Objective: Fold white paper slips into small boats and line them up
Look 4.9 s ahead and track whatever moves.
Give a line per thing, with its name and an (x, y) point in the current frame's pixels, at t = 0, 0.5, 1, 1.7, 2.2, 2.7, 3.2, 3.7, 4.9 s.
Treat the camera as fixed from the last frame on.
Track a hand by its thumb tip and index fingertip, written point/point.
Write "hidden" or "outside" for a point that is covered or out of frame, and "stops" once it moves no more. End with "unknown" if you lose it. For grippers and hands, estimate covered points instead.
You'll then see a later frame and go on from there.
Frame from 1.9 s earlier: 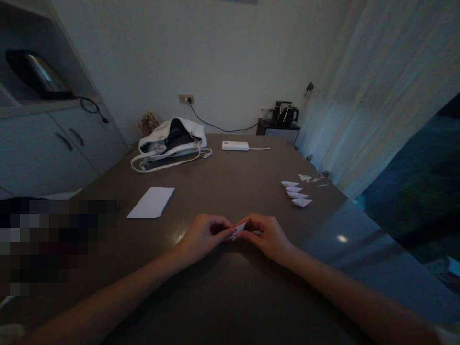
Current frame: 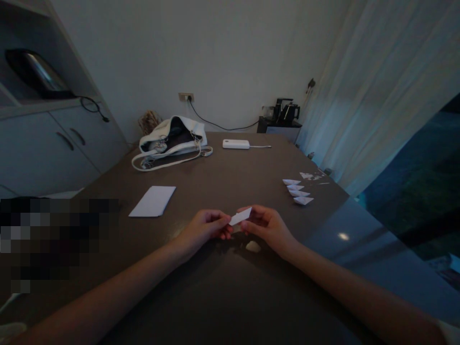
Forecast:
white paper boat: (240, 217) (241, 217) (241, 216) (241, 219) (239, 223) (240, 230) stops
left hand: (235, 219)/(233, 227) (239, 227)/(239, 222) (241, 227)/(241, 220) (240, 230)/(240, 224) (235, 225)/(239, 221) (237, 232)/(242, 228) stops
right hand: (241, 224)/(238, 216) (239, 226)/(236, 224) (238, 225)/(234, 219) (239, 228)/(233, 225) (239, 225)/(237, 224) (239, 231)/(242, 222) stops

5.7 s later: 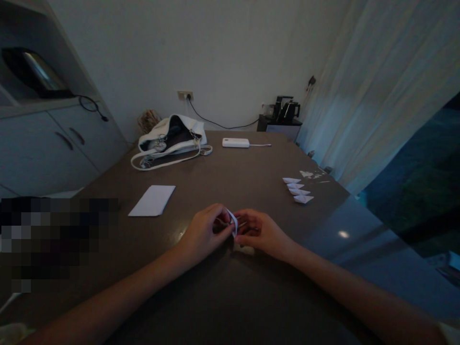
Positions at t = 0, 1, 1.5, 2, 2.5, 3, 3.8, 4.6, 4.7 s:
white paper boat: (234, 222) (238, 230) (235, 228) (236, 227) (301, 206) (309, 204) stops
left hand: (232, 226)/(229, 225) (235, 223)/(235, 226) (231, 222)/(230, 226) (228, 214)/(229, 223) (227, 214)/(227, 222) (227, 214)/(228, 223) (227, 214)/(227, 223) (186, 204)/(183, 199) (169, 214)/(172, 198)
right hand: (234, 244)/(231, 220) (239, 229)/(236, 233) (240, 229)/(241, 228) (250, 226)/(247, 229) (314, 204)/(312, 205) (323, 205)/(321, 208) (323, 201)/(320, 201) (242, 219)/(236, 222) (240, 217)/(233, 220)

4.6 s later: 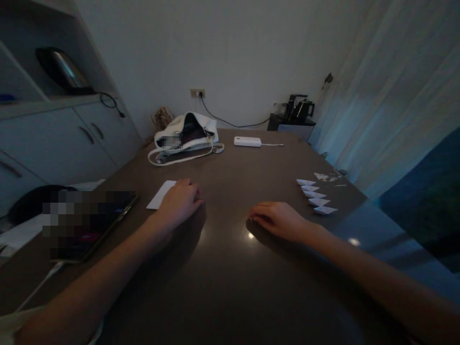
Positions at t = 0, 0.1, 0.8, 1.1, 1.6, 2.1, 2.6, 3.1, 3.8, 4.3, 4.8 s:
white paper slip: (161, 195) (161, 195) (170, 194) (207, 180) (249, 212) (251, 215) (251, 224) stops
left hand: (201, 200)/(198, 196) (185, 209)/(188, 194) (164, 196)/(168, 195) (200, 179)/(208, 177) (243, 205)/(241, 197) (240, 212)/(238, 206) (232, 216)/(240, 221) (243, 235)/(245, 229) (242, 236)/(243, 228) (242, 236)/(244, 224) (241, 236)/(240, 227)
right hand: (257, 218)/(251, 221) (255, 217)/(248, 219) (253, 218)/(248, 218) (253, 214)/(251, 205) (258, 208)/(258, 212) (259, 211)/(262, 213) (267, 218)/(262, 222) (271, 223)/(263, 227) (265, 241)/(258, 225) (265, 237)/(257, 225) (262, 245)/(256, 224)

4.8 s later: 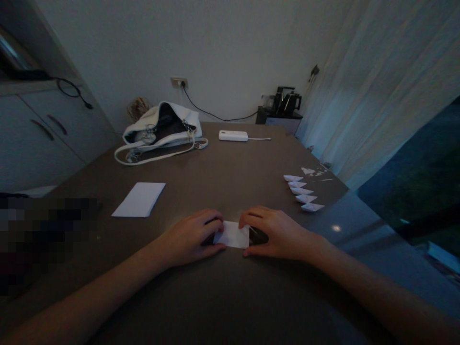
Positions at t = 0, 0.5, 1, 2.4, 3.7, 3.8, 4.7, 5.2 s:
white paper slip: (232, 234) (231, 237) (231, 240) (227, 245) (229, 248) stops
left hand: (221, 246)/(221, 234) (221, 247)/(221, 232) (219, 250)/(226, 234) (208, 240)/(219, 240) (222, 245)/(218, 242) (222, 247)/(219, 241) (220, 247)/(217, 238) (220, 247)/(227, 225)
right hand: (245, 255)/(239, 230) (245, 257)/(241, 241) (246, 260)/(238, 241) (243, 254)/(240, 250) (240, 259)/(237, 258) (241, 258)/(235, 257) (269, 275)/(263, 274) (266, 275)/(262, 272)

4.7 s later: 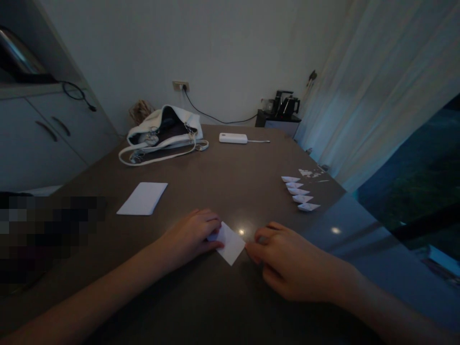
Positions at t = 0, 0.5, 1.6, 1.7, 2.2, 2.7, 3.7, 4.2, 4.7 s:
white paper slip: (229, 243) (228, 243) (235, 240) (236, 238) (242, 234) (240, 246) (240, 244) (241, 244) (241, 240)
left hand: (219, 243)/(216, 235) (219, 243)/(226, 222) (226, 230)/(221, 234) (225, 227)/(219, 233) (228, 228)/(233, 222) (238, 233)/(236, 239) (235, 231)/(234, 238) (238, 231)/(233, 240) (237, 231)/(233, 253)
right hand: (264, 267)/(259, 267) (261, 267)/(258, 265) (246, 232)/(248, 232) (246, 228)/(249, 229) (245, 225)/(250, 224) (238, 239)/(244, 238) (241, 230)/(241, 237) stops

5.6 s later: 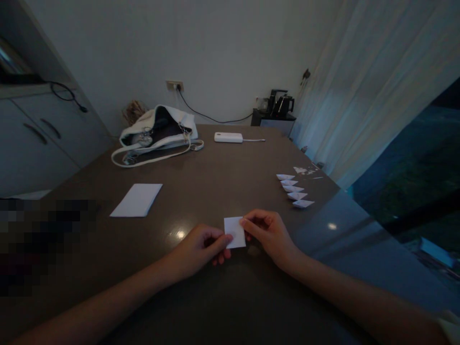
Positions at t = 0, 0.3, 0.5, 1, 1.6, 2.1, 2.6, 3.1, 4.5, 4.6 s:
white paper slip: (234, 232) (237, 230) (236, 236) (242, 245) (242, 255) (235, 247) (229, 242) (233, 244) (229, 241) (228, 241)
left hand: (236, 237)/(229, 259) (236, 240)/(231, 257) (237, 246)/(231, 264) (240, 258)/(231, 274) (239, 261)/(232, 276) (235, 243)/(225, 269) (231, 230)/(224, 247) (238, 245)/(239, 248) (220, 232)/(215, 233) (221, 234)/(215, 233)
right hand: (239, 220)/(241, 228) (240, 219)/(243, 227) (241, 221)/(243, 229) (230, 244)/(236, 247) (233, 236)/(238, 246) (236, 227)/(244, 244) (238, 228)/(232, 235) (232, 246)/(231, 230) (242, 236)/(234, 235) (242, 237)/(233, 234)

